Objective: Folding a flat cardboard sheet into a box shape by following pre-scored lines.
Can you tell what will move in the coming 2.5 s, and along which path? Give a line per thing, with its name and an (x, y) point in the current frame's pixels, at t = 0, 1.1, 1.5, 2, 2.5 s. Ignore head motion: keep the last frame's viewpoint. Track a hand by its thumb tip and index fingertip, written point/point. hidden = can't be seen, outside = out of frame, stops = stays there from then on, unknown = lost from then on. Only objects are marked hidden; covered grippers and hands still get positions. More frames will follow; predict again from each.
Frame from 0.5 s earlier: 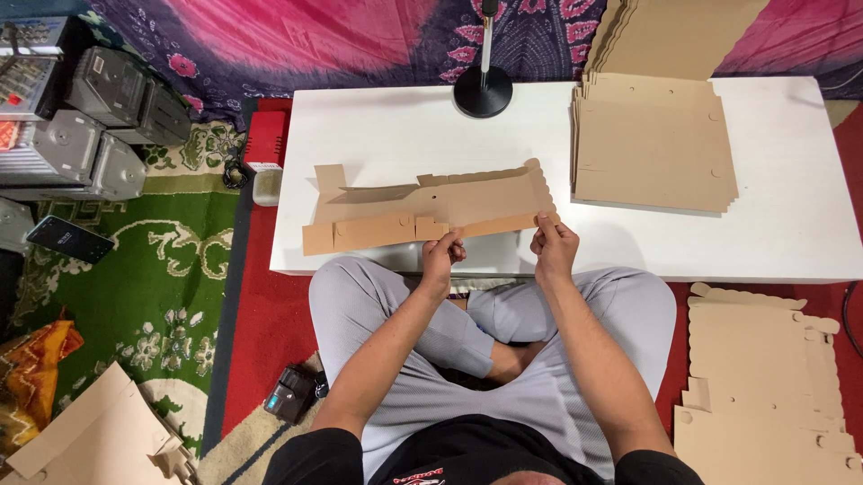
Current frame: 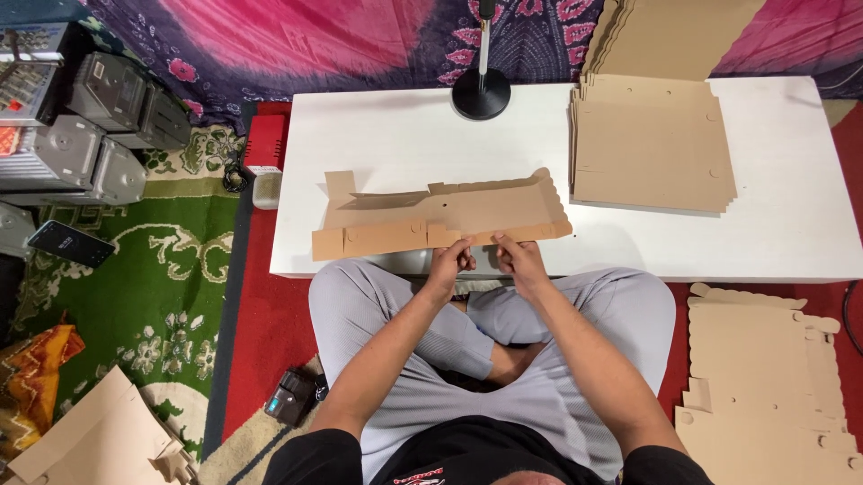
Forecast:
partly folded brown cardboard box blank: (442, 218) (437, 212) (433, 216) (441, 214) (463, 204)
right hand: (495, 230)/(499, 251) (520, 223)/(519, 242) (543, 215)/(537, 232) (506, 222)/(501, 246) (521, 220)/(517, 240)

